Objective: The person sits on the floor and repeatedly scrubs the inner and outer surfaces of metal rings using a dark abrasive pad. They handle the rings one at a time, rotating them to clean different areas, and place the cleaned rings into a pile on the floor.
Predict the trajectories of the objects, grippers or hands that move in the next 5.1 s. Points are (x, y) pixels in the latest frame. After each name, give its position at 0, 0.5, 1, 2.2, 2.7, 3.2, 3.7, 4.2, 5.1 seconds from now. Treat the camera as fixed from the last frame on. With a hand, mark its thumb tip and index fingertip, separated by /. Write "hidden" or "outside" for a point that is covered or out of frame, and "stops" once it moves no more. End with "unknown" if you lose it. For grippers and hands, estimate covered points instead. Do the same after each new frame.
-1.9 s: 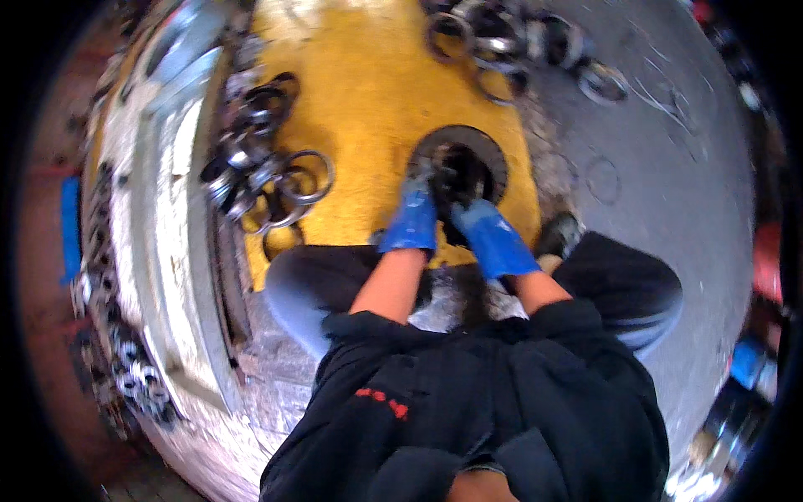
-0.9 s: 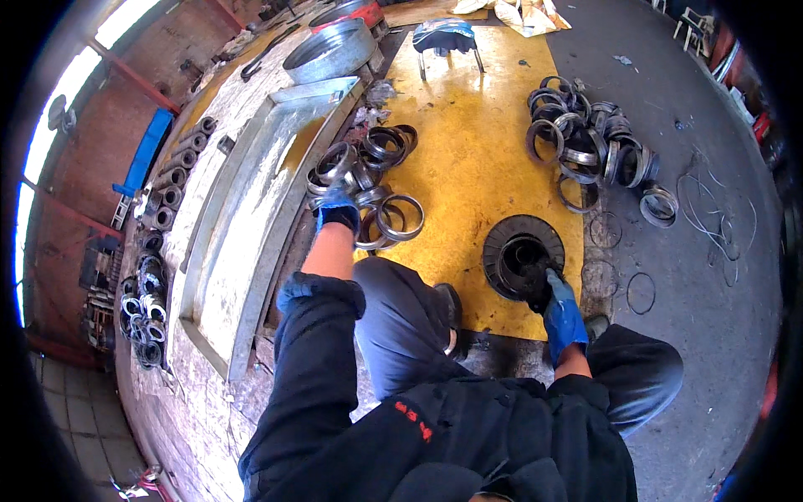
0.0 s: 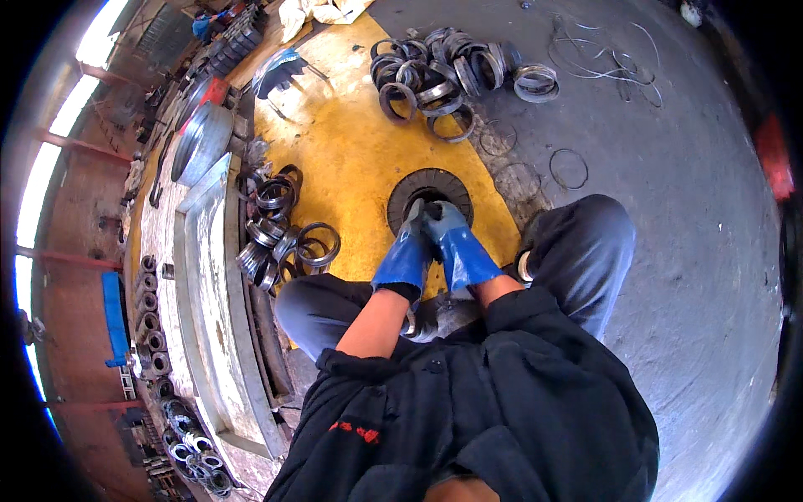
dark abrasive pad: (430, 216) (451, 271) (468, 254) (331, 149) (293, 195) (278, 196) (307, 158) (394, 145) (474, 79)
left hand: (409, 205)/(431, 208) (378, 234)/(375, 231) (401, 207)/(410, 207) (315, 135)/(336, 132) (277, 170)/(301, 167) (288, 184)/(305, 184) (287, 153)/(305, 149) (385, 128)/(396, 128) (387, 108)/(388, 108)
right hand: (414, 217)/(424, 207) (450, 261)/(448, 262) (460, 250)/(456, 248) (442, 228)/(450, 229) (478, 331)/(490, 333) (493, 325)/(504, 327) (487, 276)/(494, 274) (414, 119)/(406, 122) (472, 71)/(471, 72)

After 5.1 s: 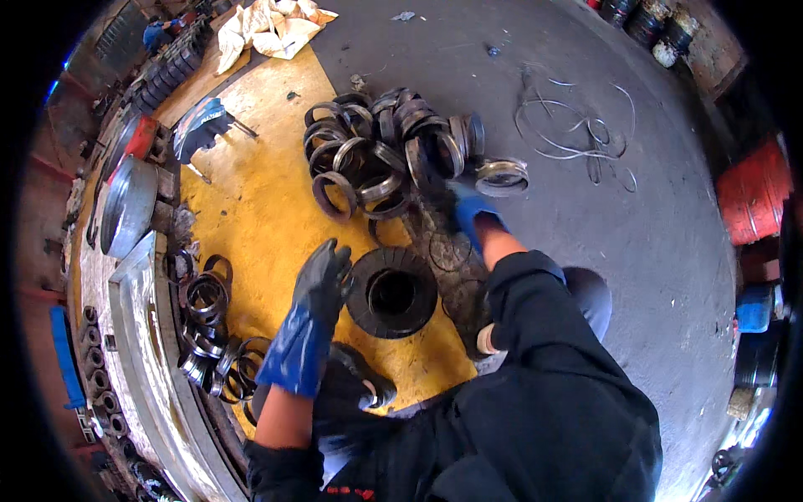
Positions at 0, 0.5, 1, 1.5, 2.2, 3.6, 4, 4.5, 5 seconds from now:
dark abrasive pad: (438, 195) (489, 182) (424, 247) (401, 332) (416, 329) (340, 297) (394, 303) (375, 267) (373, 308)
grimy metal ring: (502, 174) (493, 170) (409, 224) (376, 304) (372, 297) (371, 293) (379, 290) (374, 293) (383, 290)
left hand: (331, 261)/(331, 246) (323, 284)/(325, 274) (308, 253)/(315, 250) (382, 302)/(385, 296) (373, 290)/(365, 279) (341, 286)/(356, 277) (337, 284)/(354, 276) (337, 290)/(352, 284) (344, 281)/(361, 278)
right hand: (438, 186)/(435, 180) (485, 200)/(489, 184) (418, 240)/(410, 239) (383, 329)/(387, 326) (406, 310)/(402, 316) (350, 309)/(345, 285) (401, 307)/(388, 290) (388, 276)/(381, 257) (370, 316)/(380, 302)

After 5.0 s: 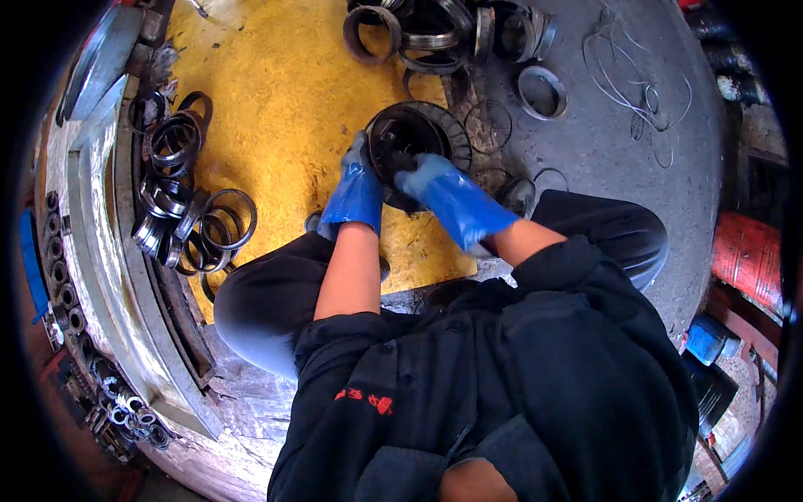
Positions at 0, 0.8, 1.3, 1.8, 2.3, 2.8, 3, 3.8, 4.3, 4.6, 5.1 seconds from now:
dark abrasive pad: (400, 167) (415, 121) (411, 163) (411, 140) (406, 160) (410, 159) (405, 166) (397, 145) (409, 171) (414, 161) (464, 103)
left hand: (361, 129)/(380, 131) (383, 117)/(382, 127) (383, 116)/(390, 123) (373, 112)/(375, 112) (378, 112)/(380, 111) (383, 110)/(386, 111) (388, 108)/(394, 111) (376, 117)/(381, 116) (377, 116)/(379, 117) (378, 114)/(394, 122) (406, 133)/(406, 127)
right hand: (397, 176)/(409, 162) (417, 129)/(417, 118) (403, 177)/(393, 166) (403, 141)/(397, 135) (430, 182)/(413, 176) (417, 178)/(411, 167) (398, 153)/(392, 155) (414, 167)/(401, 156) (411, 175)/(405, 171) (394, 159)/(390, 159) (474, 115)/(472, 96)

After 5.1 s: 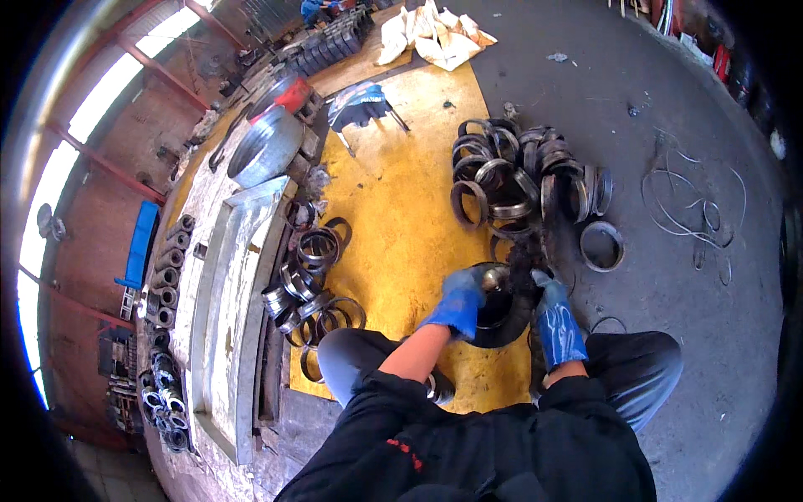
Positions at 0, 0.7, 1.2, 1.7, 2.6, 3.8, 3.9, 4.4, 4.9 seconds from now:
dark abrasive pad: (526, 262) (517, 302) (533, 260) (481, 282) (480, 285) (461, 290) (460, 289) (515, 240) (499, 263)
grimy metal ring: (491, 295) (480, 294) (493, 281) (495, 296) (491, 297) (494, 287) (491, 289) (502, 290) (518, 299)
left hand: (481, 284)/(484, 279) (470, 273)/(486, 269) (508, 293)/(505, 284) (495, 292)/(503, 283) (490, 295)/(501, 290) (474, 308)/(492, 302) (472, 307)/(492, 302) (506, 298)/(512, 297) (529, 320)/(535, 314)
right hand: (531, 271)/(534, 257) (515, 300)/(520, 290) (539, 264)/(541, 242) (481, 292)/(490, 265) (483, 298)/(492, 273) (461, 300)/(470, 274) (456, 295)/(463, 270) (508, 240)/(513, 226) (491, 255)/(501, 257)

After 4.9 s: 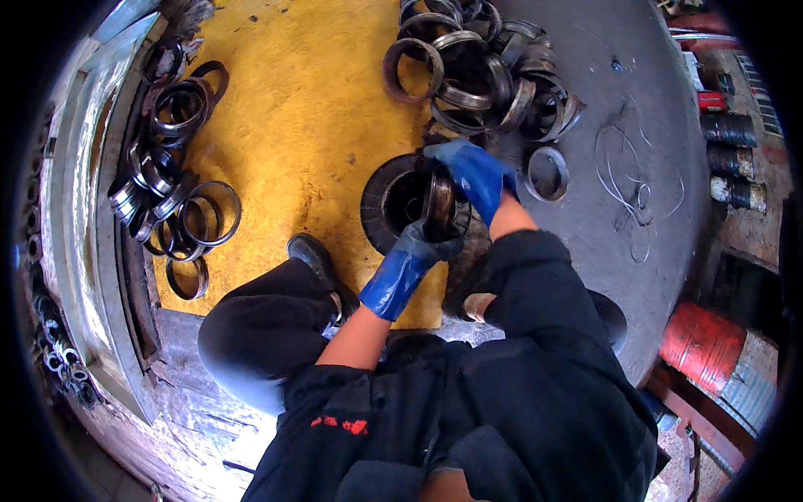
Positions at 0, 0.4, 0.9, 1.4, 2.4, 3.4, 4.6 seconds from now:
dark abrasive pad: (430, 161) (430, 181) (428, 164) (411, 212) (402, 216) (405, 201) (423, 156)
grimy metal ring: (439, 205) (432, 205) (436, 205) (429, 190) (422, 189) (420, 207) (430, 205)
left hand: (453, 234)/(457, 226) (448, 227)/(467, 222) (455, 247)/(450, 232) (421, 209)/(435, 203) (411, 218)/(424, 217) (415, 222)/(428, 215) (448, 250)/(446, 234)
right hand: (425, 149)/(431, 150) (422, 189)/(446, 164) (420, 162)/(427, 154) (411, 228)/(429, 189) (398, 235)/(421, 196) (404, 214)/(419, 179) (411, 157)/(414, 150)

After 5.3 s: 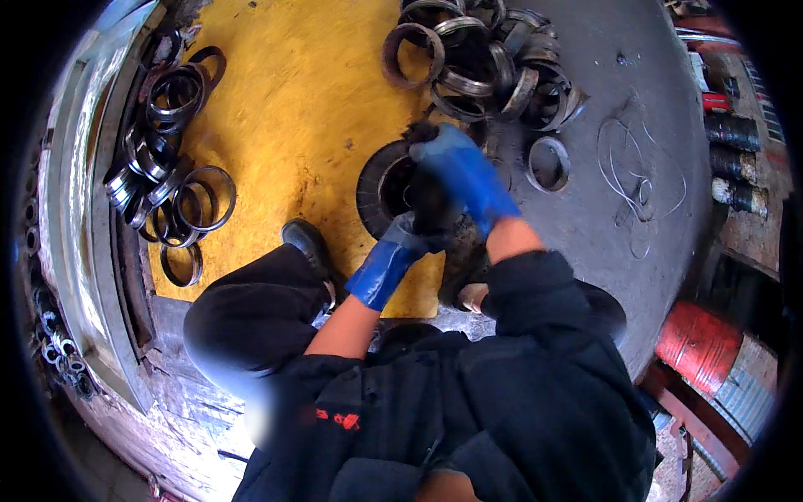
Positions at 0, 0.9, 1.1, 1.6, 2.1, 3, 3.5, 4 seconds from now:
dark abrasive pad: (420, 136) (425, 145) (436, 140) (457, 185) (400, 130) (376, 197) (420, 151) (394, 216)
grimy metal ring: (433, 198) (429, 201) (438, 192) (396, 179) (386, 188) (407, 185) (400, 184) (398, 185)
left hand: (449, 239)/(447, 221) (445, 231)/(446, 222) (445, 219)/(450, 213) (345, 162)/(370, 160) (367, 183)/(367, 170) (357, 177)/(372, 171) (359, 170)/(361, 165) (375, 191)/(381, 179)
right hand: (416, 150)/(426, 130) (421, 153)/(436, 141) (429, 132)/(434, 127) (451, 180)/(452, 160) (395, 139)/(412, 131) (378, 203)/(395, 186) (426, 171)/(416, 160) (402, 222)/(394, 213)

